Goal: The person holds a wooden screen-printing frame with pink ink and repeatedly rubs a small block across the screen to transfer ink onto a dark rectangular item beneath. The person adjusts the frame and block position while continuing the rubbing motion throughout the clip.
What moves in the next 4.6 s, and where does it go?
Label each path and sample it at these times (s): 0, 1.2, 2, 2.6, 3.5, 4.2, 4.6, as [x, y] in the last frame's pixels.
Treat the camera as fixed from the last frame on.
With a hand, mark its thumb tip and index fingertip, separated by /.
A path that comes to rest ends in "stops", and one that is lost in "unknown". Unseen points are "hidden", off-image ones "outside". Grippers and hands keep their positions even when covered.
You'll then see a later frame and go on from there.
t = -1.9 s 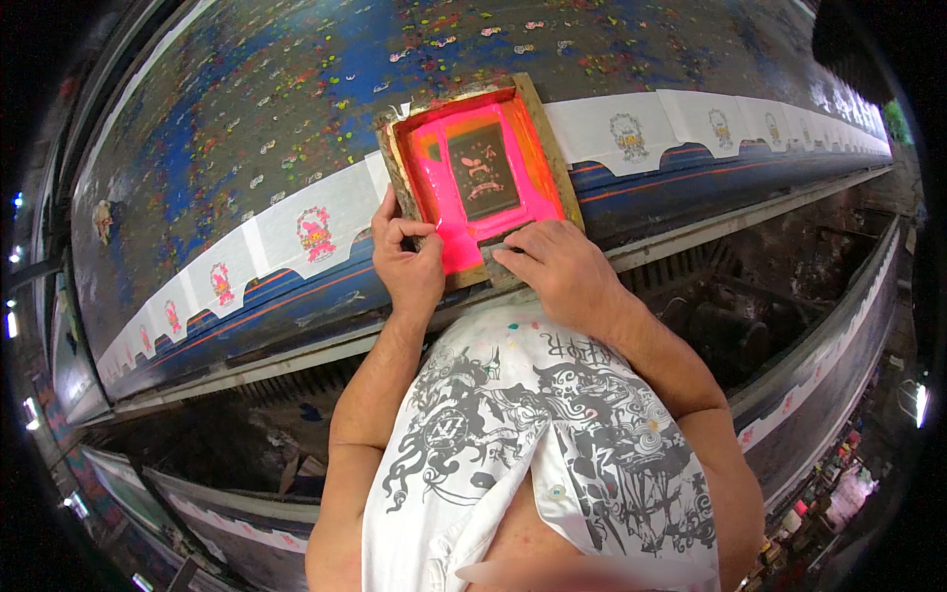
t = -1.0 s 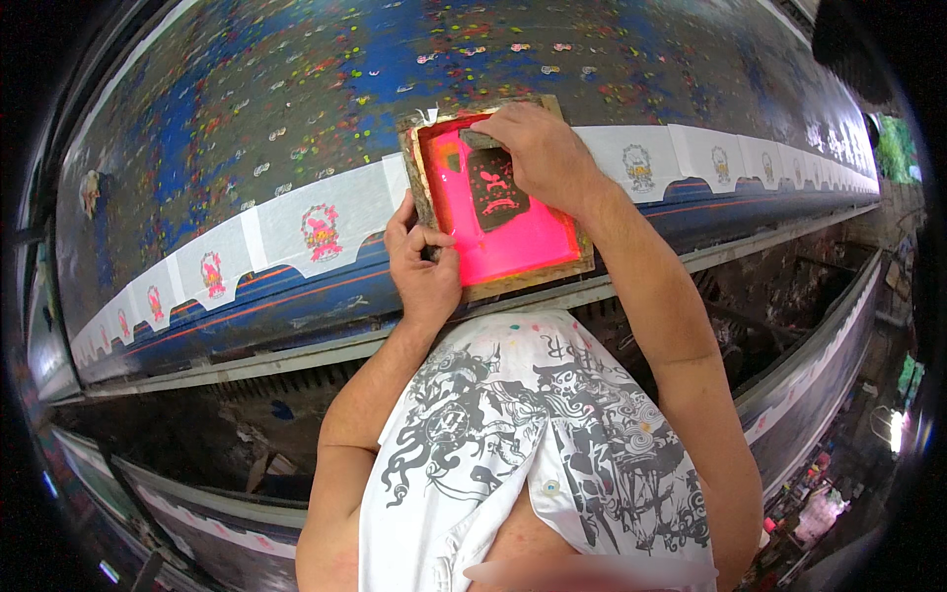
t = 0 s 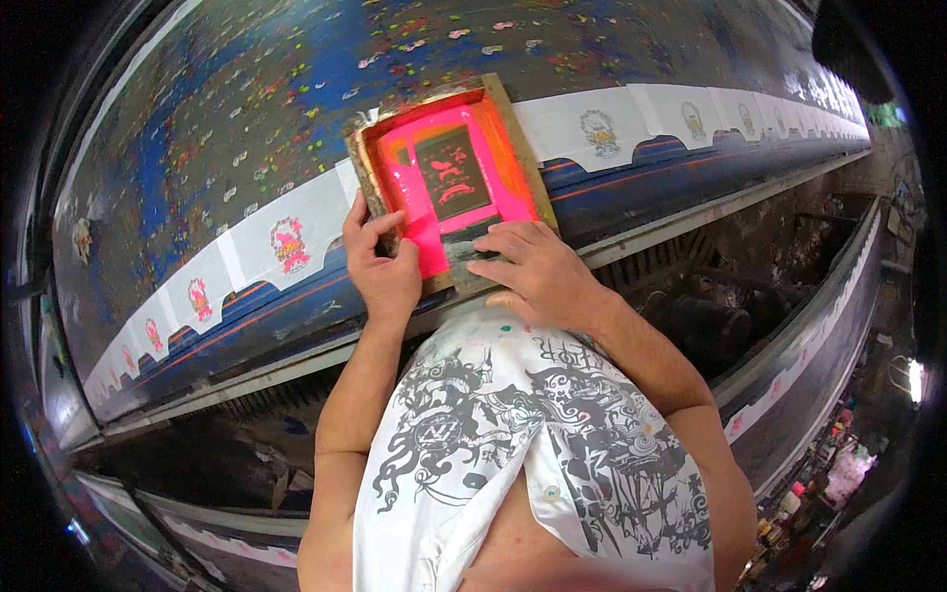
wooden screen-printing frame with pink ink: [450, 181] [574, 145] [582, 147] [586, 145] [658, 123] [665, 129] [666, 129]
small gray squeegee block: [476, 260] [619, 204] [595, 113] [612, 169] [676, 187] [711, 178] [710, 175]
left hand: [402, 237]/[400, 213] [535, 192]/[536, 184] [541, 192]/[547, 189] [548, 189]/[554, 179] [617, 161]/[627, 152] [640, 162]/[644, 151] [644, 163]/[646, 156]
right hand: [498, 289]/[478, 260] [629, 221]/[609, 201] [610, 124]/[587, 105] [624, 184]/[604, 167] [704, 193]/[709, 169] [719, 202]/[712, 182] [716, 188]/[704, 169]

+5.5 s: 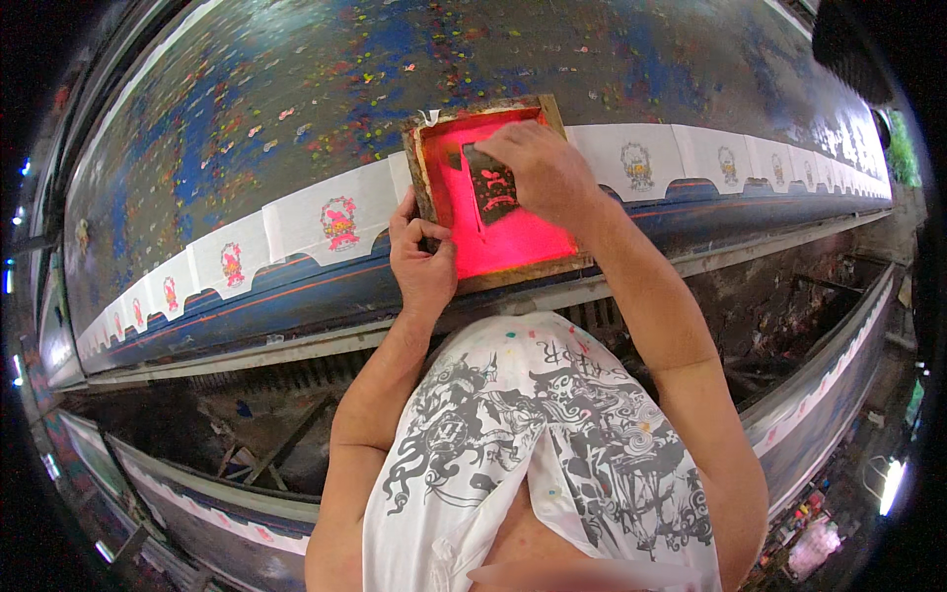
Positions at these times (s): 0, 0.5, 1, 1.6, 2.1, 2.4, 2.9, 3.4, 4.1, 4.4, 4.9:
wooden screen-printing frame with pink ink: [496, 192] [497, 194] [494, 188] [615, 172] [613, 173] [616, 174] [619, 176] [631, 176] [619, 176] [617, 171] [704, 167]
small gray squeegee block: [494, 155] [500, 203] [514, 265] [632, 242] [651, 238] [653, 234] [653, 232] [629, 121] [649, 232] [653, 243] [713, 232]
left hand: [447, 238]/[446, 238] [449, 240]/[454, 235] [440, 235]/[445, 227] [557, 210]/[563, 205] [568, 212]/[571, 205] [573, 212]/[575, 208] [578, 214]/[582, 211] [581, 173]/[566, 129] [565, 162]/[567, 125] [562, 160]/[570, 132] [653, 150]/[660, 128]
right hand: [510, 167]/[482, 146] [512, 218]/[487, 201] [527, 299]/[511, 270] [672, 238]/[678, 216] [660, 268]/[653, 245] [659, 255]/[646, 232] [664, 248]/[647, 224] [641, 135]/[620, 113] [658, 249]/[640, 229] [670, 257]/[672, 229] [737, 236]/[744, 214]

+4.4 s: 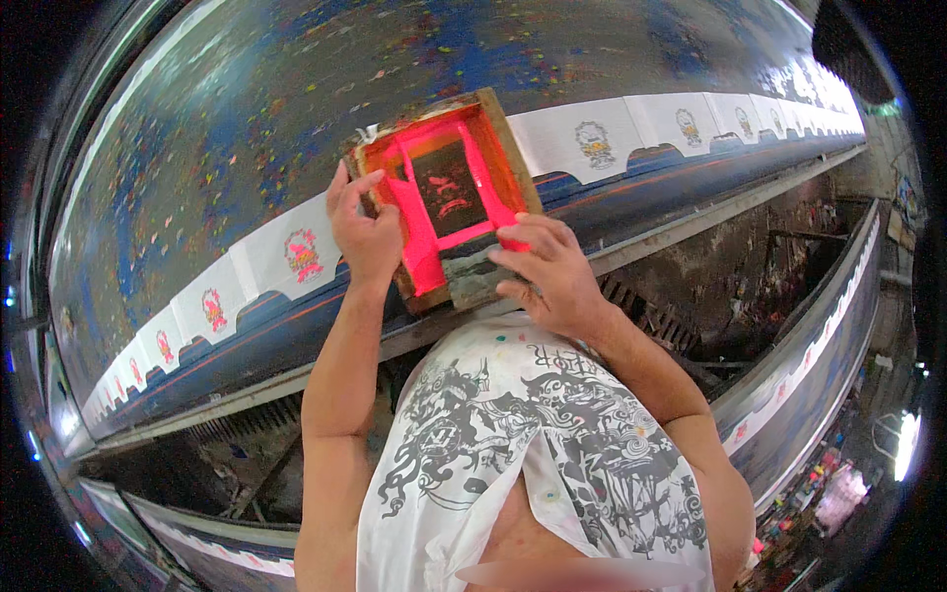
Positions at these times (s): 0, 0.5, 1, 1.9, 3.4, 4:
wooden screen-printing frame with pink ink: [445, 195] [555, 157] [568, 157] [579, 156] [589, 152] [676, 133]
small gray squeegee block: [476, 274] [582, 233] [622, 217] [624, 210] [612, 217] [694, 188]
left hand: [379, 203]/[377, 173] [484, 158]/[483, 131] [512, 157]/[507, 130] [522, 155]/[526, 148] [525, 172]/[527, 144] [628, 142]/[632, 127]
right hand: [507, 283]/[497, 253] [625, 229]/[628, 200] [646, 246]/[646, 221] [636, 234]/[615, 206] [651, 216]/[653, 189] [723, 191]/[726, 171]

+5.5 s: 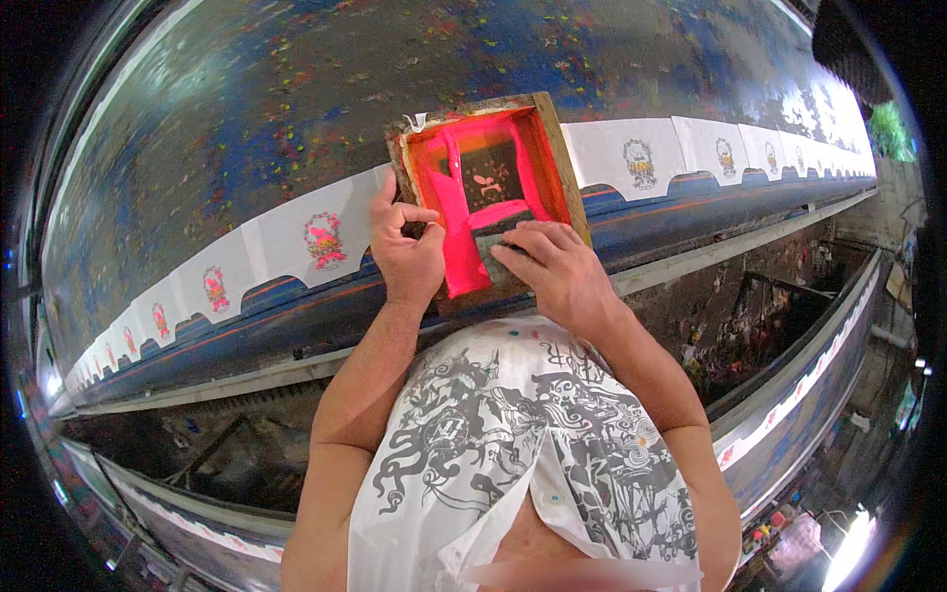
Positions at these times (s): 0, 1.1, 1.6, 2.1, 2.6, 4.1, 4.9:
wooden screen-printing frame with pink ink: [488, 198] [488, 202] [550, 180] [630, 168] [608, 169] [624, 171] [693, 160]
small gray squeegee block: [509, 258] [510, 277] [571, 266] [642, 241] [660, 239] [650, 205] [704, 225]
left hand: [432, 221]/[432, 217] [436, 250]/[430, 223] [488, 234]/[492, 224] [566, 210]/[569, 200] [566, 217]/[569, 211] [582, 210]/[590, 204] [644, 191]/[652, 189]
right hand: [529, 275]/[497, 249] [525, 301]/[493, 275] [621, 262]/[627, 234] [691, 246]/[698, 224] [663, 274]/[652, 246] [663, 223]/[641, 201] [733, 228]/[739, 209]

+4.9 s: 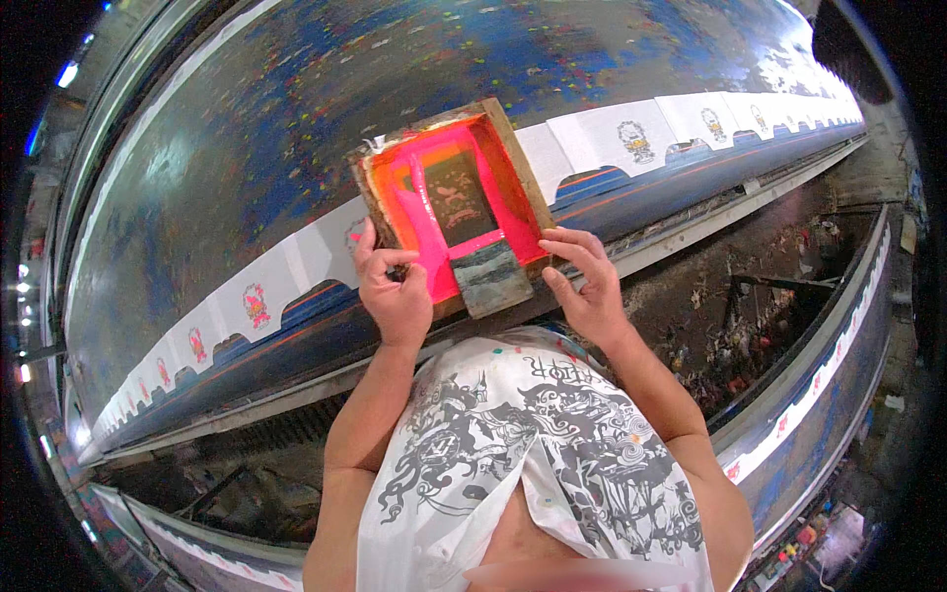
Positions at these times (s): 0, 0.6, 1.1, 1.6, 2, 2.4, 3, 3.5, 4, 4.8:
wooden screen-printing frame with pink ink: [456, 206] [502, 192] [504, 192] [512, 191] [516, 191] [512, 190] [578, 157] [630, 148] [612, 153] [622, 155]
small gray squeegee block: [491, 280] [545, 254] [551, 244] [517, 182] [509, 157] [544, 245] [611, 228] [654, 209] [665, 203] [635, 142]
left hand: [409, 261]/[408, 259] [456, 243]/[451, 239] [462, 248]/[458, 246] [471, 243]/[469, 240] [473, 243]/[476, 237] [470, 242]/[473, 237] [528, 209]/[531, 206] [575, 192]/[577, 184] [578, 194]/[580, 189] [591, 197]/[595, 196]
right hand: [545, 271]/[543, 244] [567, 291]/[553, 265] [577, 262]/[541, 237] [543, 196]/[510, 174] [526, 169]/[495, 154] [564, 264]/[531, 248] [654, 224]/[654, 197] [700, 209]/[701, 191] [672, 223]/[654, 201] [648, 153]/[628, 134]

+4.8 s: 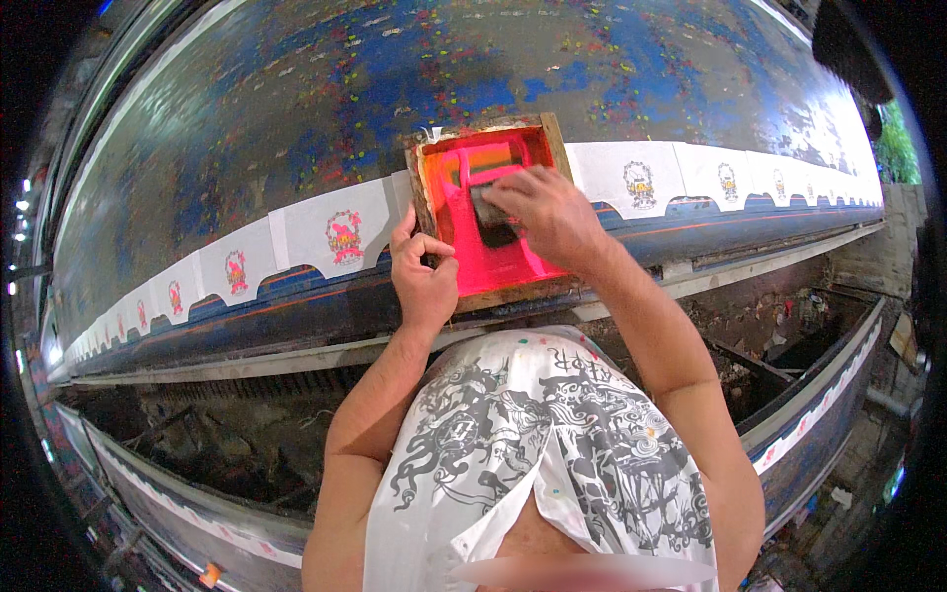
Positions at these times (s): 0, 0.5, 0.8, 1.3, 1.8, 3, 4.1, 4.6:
wooden screen-printing frame with pink ink: [496, 210] [495, 214] [495, 211] [524, 192] [626, 189] [625, 196] [625, 192] [630, 185]
small gray squeegee block: [499, 203] [497, 212] [511, 274] [548, 275] [640, 258] [663, 261] [653, 240] [643, 257]
left hand: [446, 254]/[446, 255] [446, 256]/[450, 258] [446, 257]/[447, 255] [464, 241]/[466, 244] [564, 223]/[569, 220] [583, 231]/[586, 230] [585, 229]/[593, 226] [571, 220]/[577, 219]
right hand: [516, 216]/[490, 194] [510, 225]/[484, 201] [530, 296]/[497, 274] [605, 269]/[610, 244] [686, 262]/[691, 242] [671, 283]/[659, 252] [663, 255]/[643, 234] [687, 251]/[691, 227]

